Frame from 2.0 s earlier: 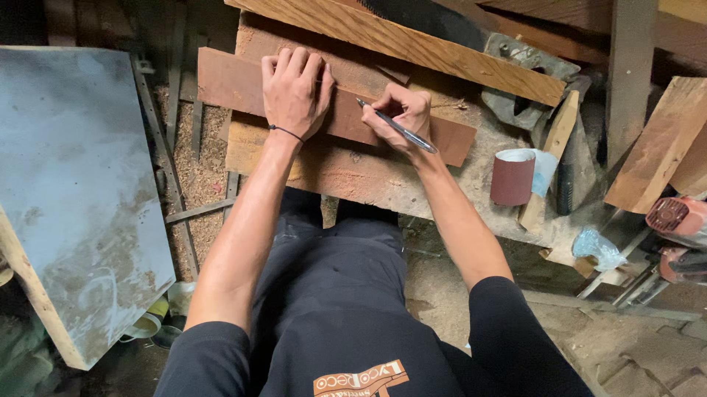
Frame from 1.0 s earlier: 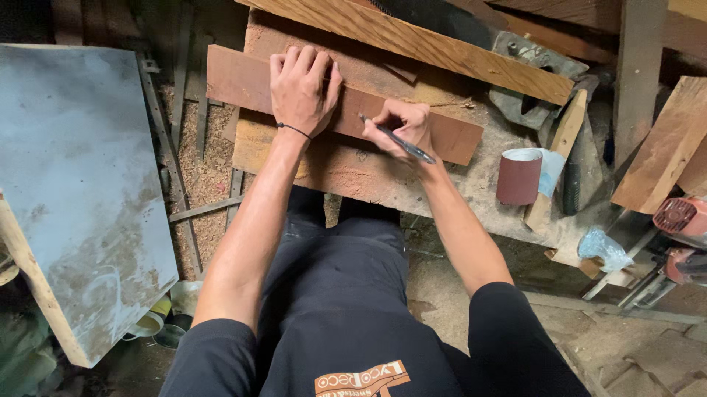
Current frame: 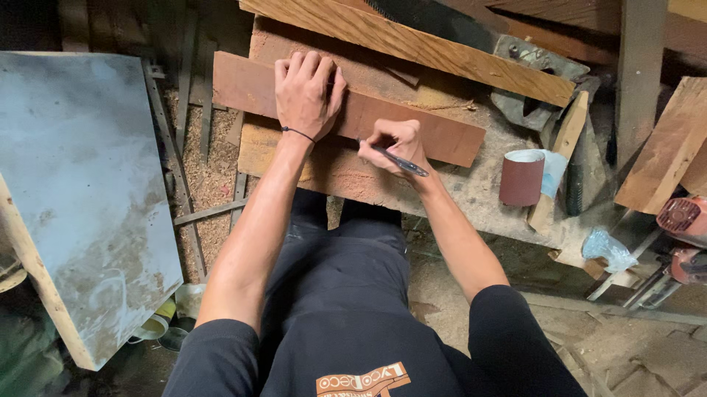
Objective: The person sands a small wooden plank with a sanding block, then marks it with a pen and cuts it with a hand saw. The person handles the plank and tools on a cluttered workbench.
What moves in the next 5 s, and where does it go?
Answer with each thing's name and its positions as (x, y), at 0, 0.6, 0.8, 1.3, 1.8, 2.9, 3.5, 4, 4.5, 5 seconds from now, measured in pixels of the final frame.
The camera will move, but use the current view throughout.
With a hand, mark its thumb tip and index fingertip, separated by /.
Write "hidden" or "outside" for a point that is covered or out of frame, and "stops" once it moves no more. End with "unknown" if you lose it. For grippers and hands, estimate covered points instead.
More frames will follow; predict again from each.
dark ballpoint pen: (393, 159) (397, 155) (395, 156) (393, 104) (404, 125) (507, 119) (487, 115) (476, 124) (447, 133) (530, 153)
left hand: (340, 69)/(328, 68) (343, 70)/(334, 66) (346, 67)/(337, 65) (402, 116)/(403, 91) (417, 128)/(413, 125) (420, 94)/(428, 92) (436, 117)/(442, 119) (449, 140)/(449, 140) (462, 143)/(459, 141) (496, 153)/(505, 179)
right hand: (362, 143)/(376, 146) (367, 141)/(381, 143) (368, 147)/(381, 149) (399, 128)/(408, 127) (415, 141)/(422, 128) (590, 130)/(538, 146) (601, 146)/(545, 161) (565, 147)/(551, 101) (486, 180)/(471, 164) (521, 203)/(524, 190)

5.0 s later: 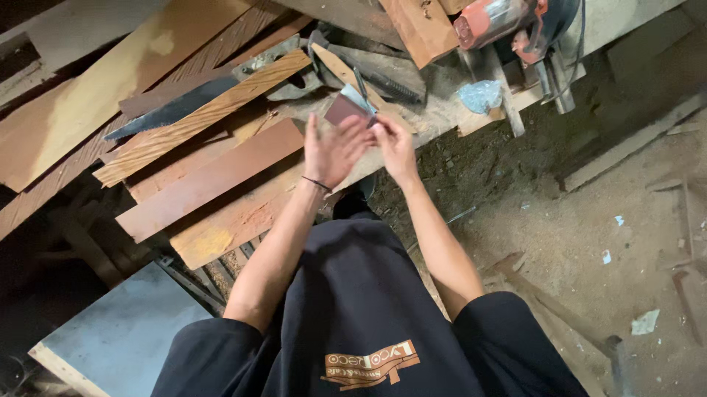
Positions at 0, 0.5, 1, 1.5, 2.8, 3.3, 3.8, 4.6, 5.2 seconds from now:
flat reddish-brown wooden plank: (212, 181) (212, 181) (212, 181) (212, 181) (212, 181) (212, 181) (212, 181) (210, 188) (206, 235)
dark ballpoint pen: (363, 92) (390, 90) (392, 69) stops
maroon sandpaper roll: (347, 110) (347, 118) (359, 113) (365, 108) (325, 110) stops
long tan board with striped grain: (204, 118) (204, 118) (204, 118) (204, 118) (195, 110) (202, 132) (207, 144) (173, 149) (173, 149)
hand saw with gray wooden handle: (210, 94) (210, 94) (210, 94) (210, 94) (210, 94) (216, 91) (193, 54) (198, 134) (154, 221)
left hand: (313, 120)/(352, 126) (357, 143)/(334, 109) (358, 142)/(340, 94) (361, 129)/(343, 90) (242, 109)/(219, 82) (237, 133)/(228, 107) (245, 142)/(238, 120) (229, 210)/(197, 179) (227, 251)/(189, 235)
right hand: (374, 129)/(370, 118) (400, 105)/(398, 94) (367, 117)/(370, 97) (366, 127)/(365, 105) (290, 51)/(280, 39) (296, 68)/(292, 47) (294, 63)/(307, 57) (289, 200)/(291, 184) (273, 245)/(253, 226)

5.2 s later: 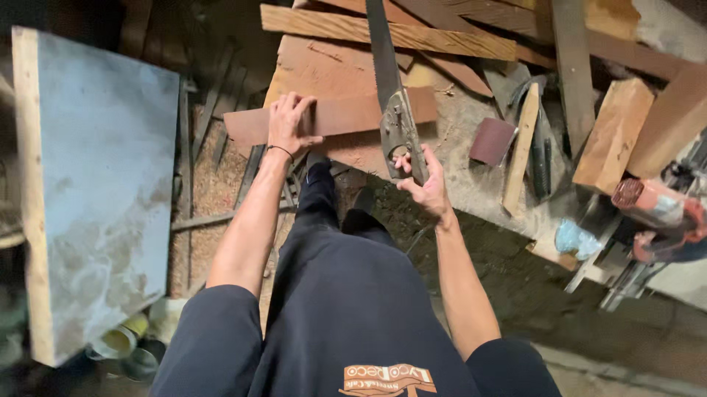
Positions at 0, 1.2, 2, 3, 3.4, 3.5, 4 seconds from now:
flat reddish-brown wooden plank: (330, 116) (333, 122) (331, 116) (333, 106) stops
hand saw with gray wooden handle: (388, 79) (345, 128) (353, 128) (345, 122) (342, 120) stops
left hand: (318, 142)/(313, 100) (305, 112)/(301, 111) (299, 103)/(291, 98) (305, 97)/(303, 98) (304, 92)/(301, 96) (300, 90)/(299, 96) (295, 89)/(297, 96)
right hand: (398, 184)/(404, 157) (382, 187)/(396, 202) (381, 188)/(388, 204) (374, 183)/(382, 197) (370, 183)/(380, 196) stops

